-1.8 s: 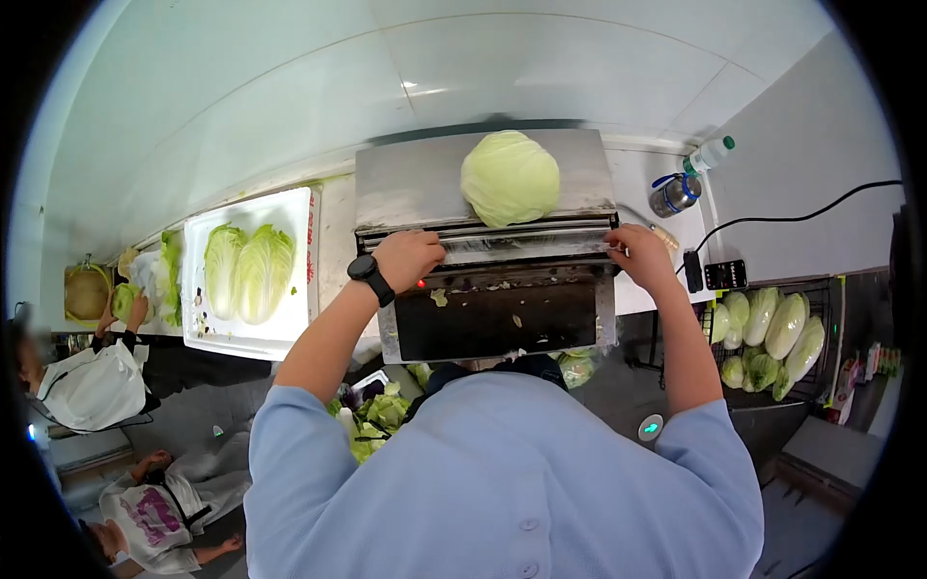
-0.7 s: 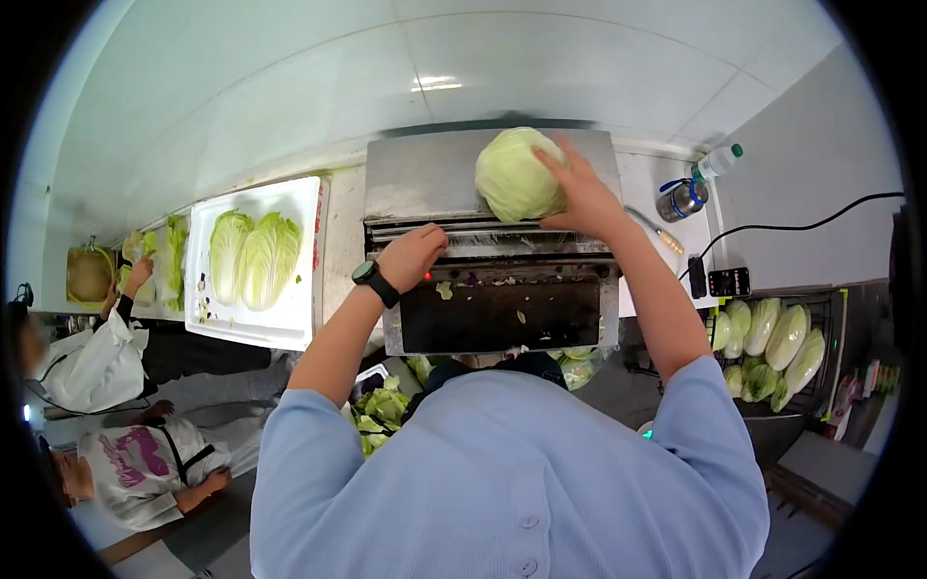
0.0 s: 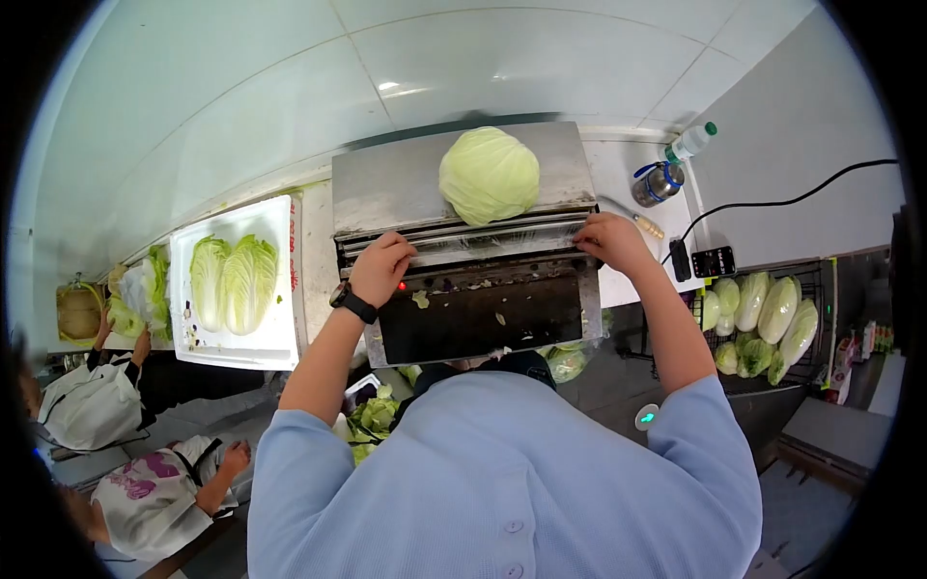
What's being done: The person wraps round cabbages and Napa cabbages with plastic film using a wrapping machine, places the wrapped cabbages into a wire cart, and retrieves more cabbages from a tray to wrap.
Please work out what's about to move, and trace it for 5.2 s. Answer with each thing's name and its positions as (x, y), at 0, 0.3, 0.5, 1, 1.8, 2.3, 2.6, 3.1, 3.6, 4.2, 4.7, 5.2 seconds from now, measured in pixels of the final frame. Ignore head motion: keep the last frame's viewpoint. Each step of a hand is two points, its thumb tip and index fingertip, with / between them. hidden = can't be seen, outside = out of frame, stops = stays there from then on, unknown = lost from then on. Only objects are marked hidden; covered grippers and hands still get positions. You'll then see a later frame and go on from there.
clear plastic film: (497, 240) (495, 234) (494, 233) (495, 249) (479, 218) (477, 156) (478, 165) (478, 168) (489, 182) stops
left hand: (407, 260)/(412, 253) (408, 255)/(408, 250) (408, 249)/(405, 245) (402, 264)/(402, 260) (296, 249)/(291, 252) (387, 114)/(385, 119) (395, 127)/(392, 127) (388, 119)/(386, 117) (458, 123)/(456, 154) (453, 130)/(455, 155) (456, 134)/(447, 163) (443, 154)/(431, 180)
right hand: (584, 247)/(582, 240) (588, 228)/(587, 224) (586, 228)/(585, 221) (591, 244)/(590, 238) (681, 184)/(681, 177) (542, 98)/(545, 100) (536, 115)/(539, 113) (537, 126)/(545, 120) (499, 124)/(504, 118) (499, 125)/(511, 145) stops

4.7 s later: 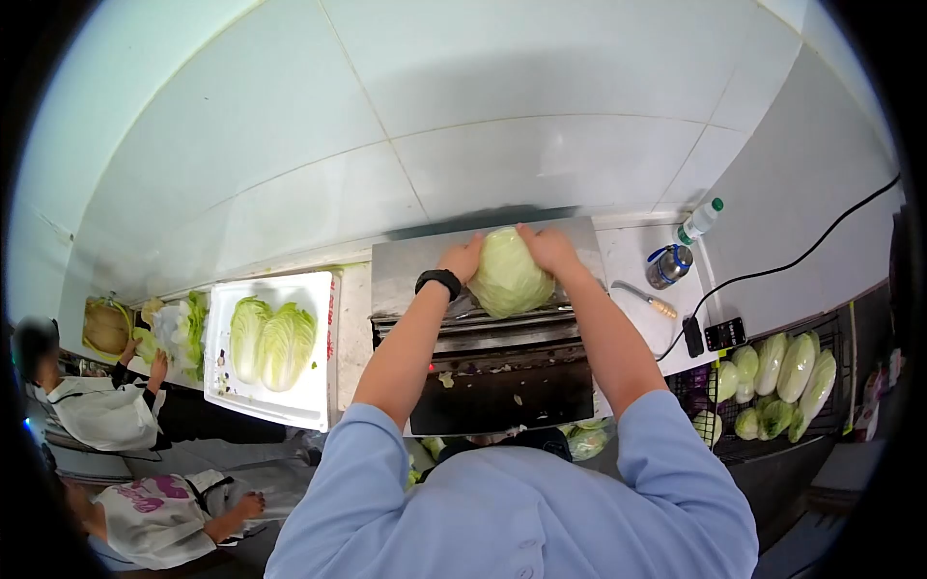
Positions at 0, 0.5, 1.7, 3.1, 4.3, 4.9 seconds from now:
large pale round cabbage: (510, 272) (510, 272) (512, 277) (527, 407) (490, 498) (590, 521)
clear plastic film: (510, 278) (511, 277) (514, 287) (519, 374) (429, 503) (545, 534)
left hand: (482, 233)/(474, 257) (471, 251)/(460, 272) (506, 255)/(475, 260) (498, 404)/(485, 394) (404, 525)/(399, 511) (521, 552)/(524, 548)
right hand: (518, 227)/(536, 246) (520, 225)/(536, 242) (511, 260)/(518, 245) (536, 397)/(538, 379) (495, 484)/(465, 484) (605, 514)/(575, 507)

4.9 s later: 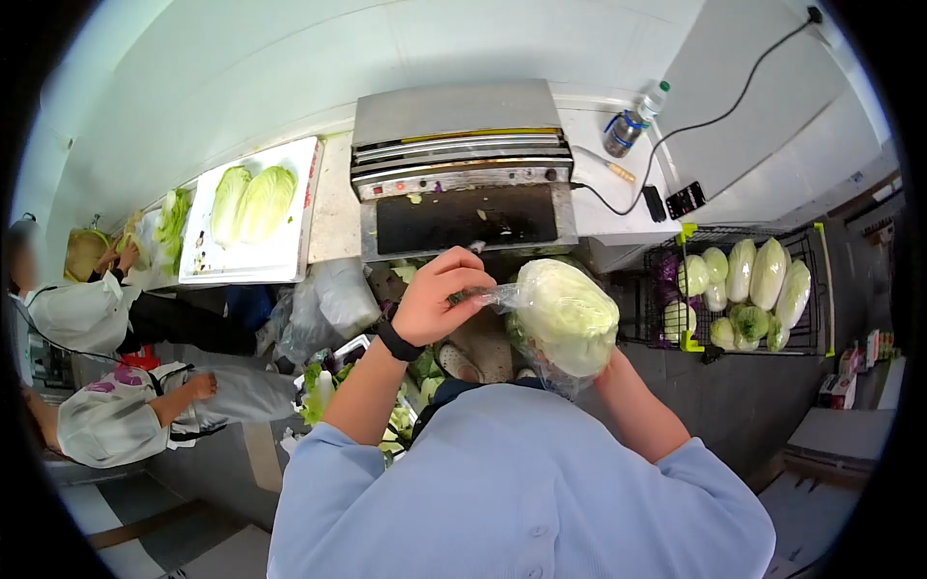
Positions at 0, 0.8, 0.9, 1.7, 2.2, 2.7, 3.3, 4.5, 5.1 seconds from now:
large pale round cabbage: (565, 317) (601, 370) (600, 369) (594, 394) (593, 397) (568, 400) (523, 349) (554, 397) (562, 394)
clear plastic film: (514, 298) (598, 360) (599, 360) (594, 394) (601, 403) (578, 404) (573, 361) (580, 384) (615, 377)
left hand: (486, 300)/(489, 286) (594, 315)/(594, 321) (596, 317)/(598, 321) (615, 354)/(613, 313) (587, 390)/(580, 340) (594, 367)/(606, 293) (460, 368)/(498, 336) (504, 412)/(539, 358) (513, 424)/(536, 367)
right hand: (580, 293)/(545, 285) (622, 335)/(589, 345) (623, 336)/(592, 346) (630, 370)/(590, 332) (618, 375)/(593, 338) (589, 381)/(577, 336) (655, 361)/(644, 278) (603, 323)/(604, 324) (656, 339)/(594, 343)

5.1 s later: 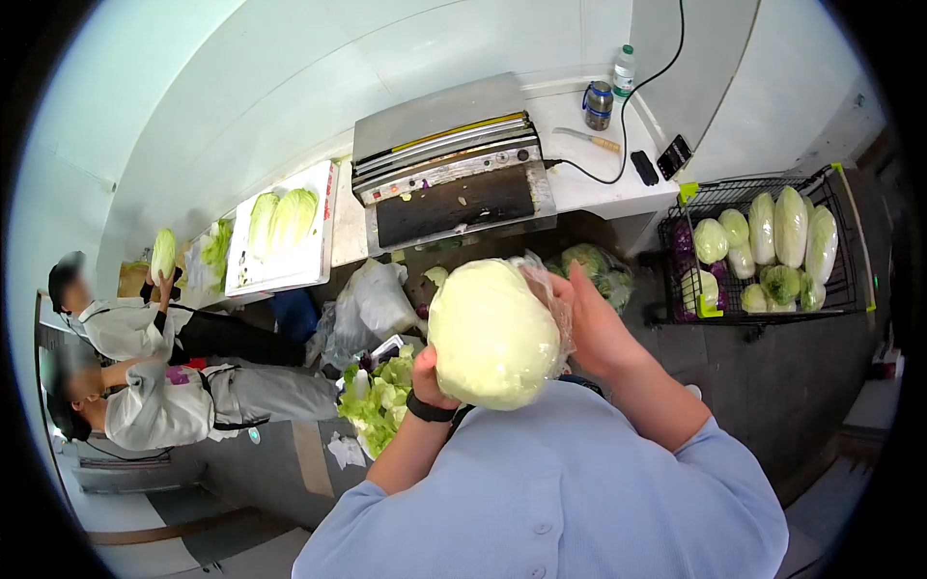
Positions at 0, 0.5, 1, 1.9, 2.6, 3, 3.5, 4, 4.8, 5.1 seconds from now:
large pale round cabbage: (492, 333) (514, 334) (505, 325) (472, 276) (454, 241) (479, 250) (603, 275) (714, 299) (770, 264) (756, 272)
clear plastic film: (539, 311) (530, 330) hidden hidden hidden hidden hidden hidden hidden hidden
small wrapped round cabbage: (698, 291) (698, 291) (698, 291) (698, 291) (698, 291) (698, 291) (698, 291) (698, 291) (714, 280) (719, 274)
left hand: (431, 351)/(474, 311) (471, 352)/(471, 302) (456, 352)/(459, 300) (420, 304)/(419, 262) (397, 247)/(374, 194) (425, 194)/(477, 195) (547, 220)/(587, 219) (678, 269)/(694, 272) (738, 270)/(727, 251) (729, 242)/(727, 220)
right hand: (566, 263)/(509, 277) (503, 233)/(468, 264) (569, 217)/(561, 199) (523, 235)/(499, 226) (506, 218)/(477, 212) (546, 241)/(524, 225) (657, 261)/(637, 242) (749, 284)/(727, 274) (777, 257)/(766, 241) (763, 268)/(750, 256)

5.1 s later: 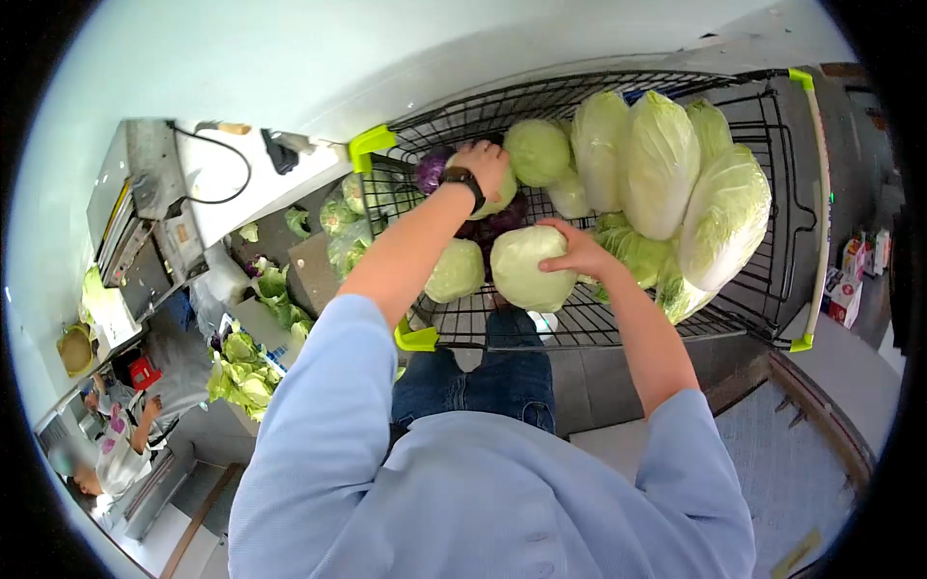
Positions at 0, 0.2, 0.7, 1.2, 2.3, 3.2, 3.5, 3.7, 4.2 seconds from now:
large pale round cabbage: (532, 268) (531, 271) (536, 271) (528, 246) (464, 227) (449, 223) (445, 229) stops
wrapped light green round cabbage: (487, 184) (489, 185) (444, 175) (441, 177) (402, 161) stops
left hand: (494, 199)/(501, 154) (493, 202)/(495, 155) (443, 163)/(403, 163) (413, 162)/(404, 187) (462, 244)/(441, 190) (468, 235)/(437, 187) (465, 222)/(439, 186) stops
right hand: (539, 270)/(536, 226) (542, 271)/(538, 228) (545, 271)/(537, 229) (544, 238)/(546, 206) (468, 181)/(491, 176) (478, 159)/(489, 168) (546, 172)/(535, 173) (557, 158)/(543, 162) (543, 166)/(545, 163)

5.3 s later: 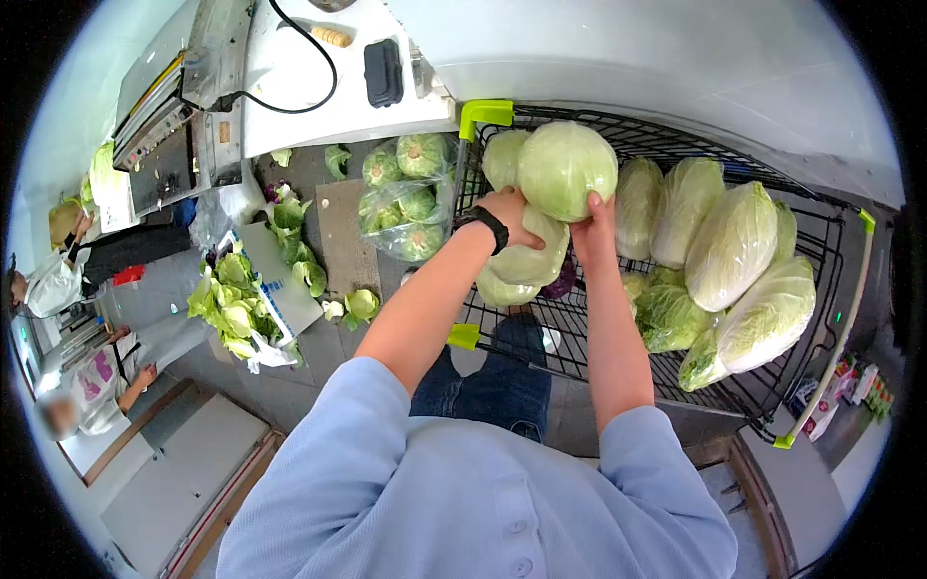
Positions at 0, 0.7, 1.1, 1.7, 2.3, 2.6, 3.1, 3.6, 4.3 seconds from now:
large pale round cabbage: (529, 248) (518, 239) (512, 235) (512, 235) (512, 235) (512, 235) (512, 235) (516, 248) (528, 254)
wrapped green round cabbage: (566, 171) (526, 164) (531, 162) (546, 167) (550, 170) (561, 170) (532, 173) (526, 175) (526, 178)
small wrapped round cabbage: (505, 289) (505, 289) (505, 289) (505, 291) (505, 293) (505, 294) (515, 296) (527, 298) (527, 298)
left hand: (538, 248)/(524, 198) (518, 265)/(514, 222) (537, 276)/(546, 269) (500, 284)/(516, 277) (535, 300)/(543, 283) (525, 297)/(532, 283) (530, 314)/(542, 301) (534, 288)/(545, 283) (515, 258)/(520, 239)
right hand: (590, 192)/(598, 172) (530, 189)/(565, 148) (540, 177)/(560, 147) (554, 162)/(558, 149) (542, 164)/(556, 148) (557, 165)/(562, 154) (522, 151)/(553, 143) (559, 169)/(566, 159) (558, 219)/(551, 227)

